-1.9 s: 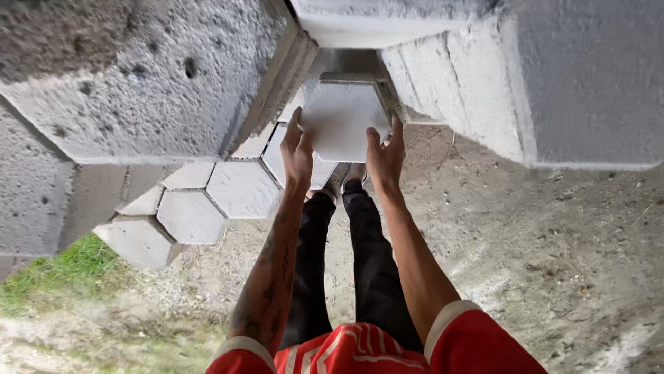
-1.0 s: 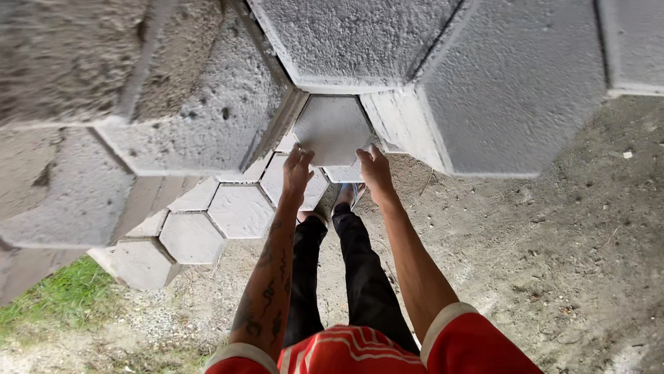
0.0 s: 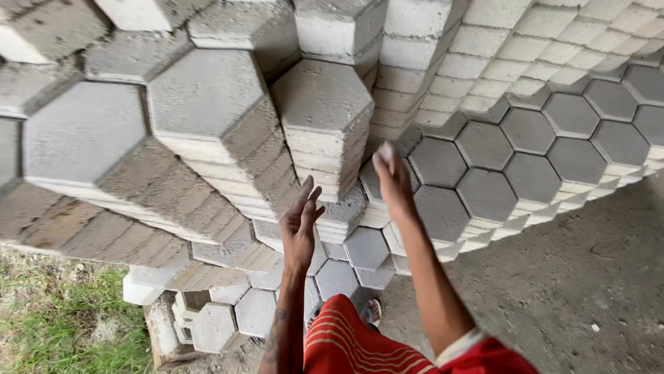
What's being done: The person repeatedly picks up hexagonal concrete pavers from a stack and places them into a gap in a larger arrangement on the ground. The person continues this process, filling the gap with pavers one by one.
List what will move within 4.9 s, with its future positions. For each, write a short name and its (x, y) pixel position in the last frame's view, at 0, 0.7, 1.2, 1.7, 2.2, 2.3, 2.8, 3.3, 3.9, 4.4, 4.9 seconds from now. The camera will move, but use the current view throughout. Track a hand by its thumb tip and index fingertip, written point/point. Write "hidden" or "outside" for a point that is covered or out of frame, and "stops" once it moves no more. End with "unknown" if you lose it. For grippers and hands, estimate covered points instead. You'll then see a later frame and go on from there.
gray hexagonal concrete paver: (322, 96) (333, 138) (337, 124) (342, 129) (360, 156) (364, 168) (380, 287) (374, 266) (369, 255) (369, 251) (369, 245)
left hand: (313, 200)/(313, 180) (292, 189)/(284, 165) (336, 143)/(296, 145) (339, 152)/(298, 143) (338, 195)/(310, 165) (342, 198)/(313, 166) (363, 275)/(355, 265) (364, 254)/(357, 248) (358, 265)/(359, 259) (359, 246)/(357, 249) (361, 245)/(360, 244)
right hand: (374, 151)/(384, 143) (353, 191)/(365, 169) (394, 97)/(396, 90) (381, 106)/(385, 89) (391, 172)/(407, 133) (396, 181)/(415, 148) (400, 280)/(409, 278) (391, 260)/(397, 255) (385, 255)/(386, 261) (385, 243)/(389, 252) (390, 248)/(392, 253)

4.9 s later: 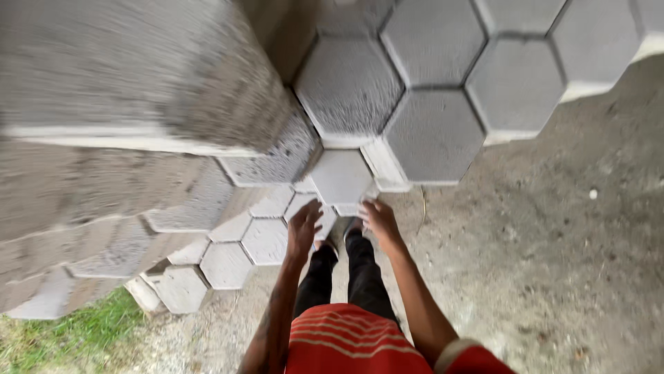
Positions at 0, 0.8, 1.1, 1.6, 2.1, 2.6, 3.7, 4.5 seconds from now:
gray hexagonal concrete paver: (109, 60) outside (229, 70) (215, 78) (213, 74) (242, 127) (343, 186) (342, 174)
left hand: (317, 209)/(317, 201) (54, 302)/(16, 230) outside outside (77, 228)/(29, 194) (171, 241)/(112, 211) (327, 185)/(313, 175) (316, 194)/(319, 197)
right hand: (361, 200)/(367, 199) (47, 27)/outside (186, 266)/(252, 190) outside outside (274, 194)/(262, 119) (367, 186)/(376, 176) (365, 187)/(366, 176)

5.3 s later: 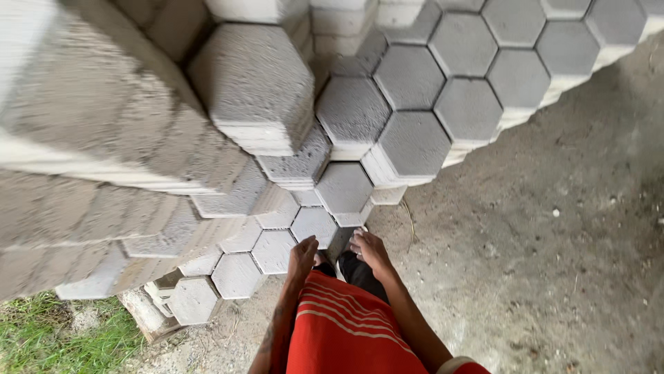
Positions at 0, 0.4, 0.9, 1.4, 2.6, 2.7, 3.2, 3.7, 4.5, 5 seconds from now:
gray hexagonal concrete paver: (252, 76) (252, 76) (246, 87) (273, 101) (292, 143) (302, 155) (359, 241) (352, 201) (346, 189) (348, 188)
left hand: (317, 240)/(316, 237) (281, 209)/(284, 195) (268, 175)/(248, 157) (258, 144)/(225, 142) (265, 189)/(234, 157) (274, 196)/(245, 164) (346, 245)/(327, 230) (337, 198)/(326, 195) (329, 201)/(325, 196) (334, 199)/(328, 199)
right hand: (356, 234)/(359, 232) (332, 180)/(330, 181) (288, 89)/(314, 70) (364, 103)/(359, 95) (331, 149)/(344, 117) (340, 164)/(350, 135) (384, 240)/(393, 232) (375, 197)/(380, 191) (374, 194)/(372, 195) (371, 199)/(377, 199)

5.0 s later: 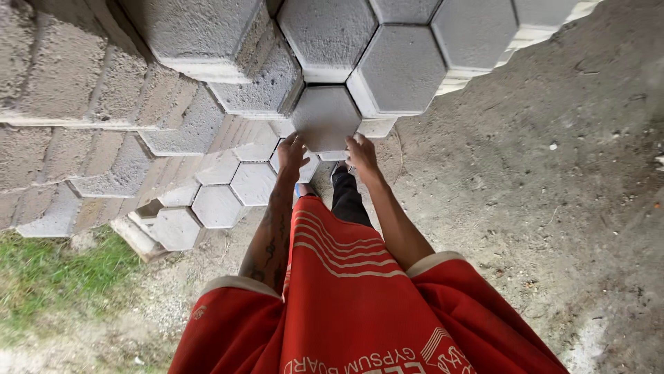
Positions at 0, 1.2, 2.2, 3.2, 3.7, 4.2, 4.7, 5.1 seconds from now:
gray hexagonal concrete paver: (195, 26) (231, 39) (232, 41) (330, 160) (329, 127) (326, 113) (325, 114) (309, 131)
left hand: (302, 134)/(298, 132) (183, 115)/(165, 94) (197, 91)/(153, 68) (306, 174)/(290, 151) (309, 147)/(287, 131) (293, 142)/(299, 139) (295, 138)/(290, 120) (265, 136)/(267, 128)
right hand: (345, 134)/(355, 133) (247, 113)/(266, 93) (253, 16)/outside (365, 162)/(370, 148) (357, 137)/(374, 124) (356, 132)/(352, 139) (355, 133)/(349, 140) (272, 72)/(301, 44)

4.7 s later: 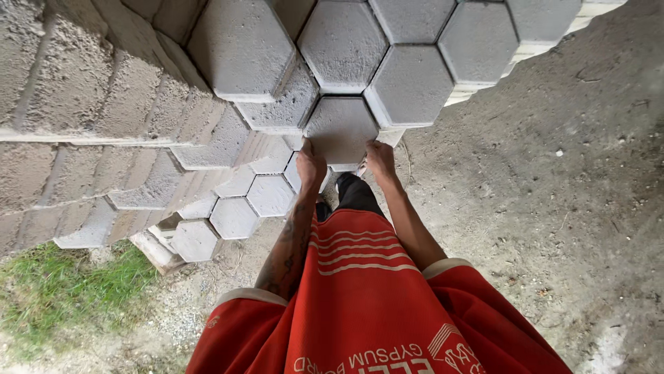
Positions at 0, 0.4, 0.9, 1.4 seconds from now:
gray hexagonal concrete paver: (340, 130) (327, 146) stops
gray hexagonal concrete paver: (242, 49) (242, 49) (252, 81) (261, 105)
left hand: (314, 153)/(308, 136) (287, 153)/(288, 145) (225, 171)/(223, 156) (249, 145)/(221, 133)
right hand: (368, 147)/(363, 153) (299, 96)/(323, 70) (278, 107)/(291, 100) (281, 86)/(295, 62)

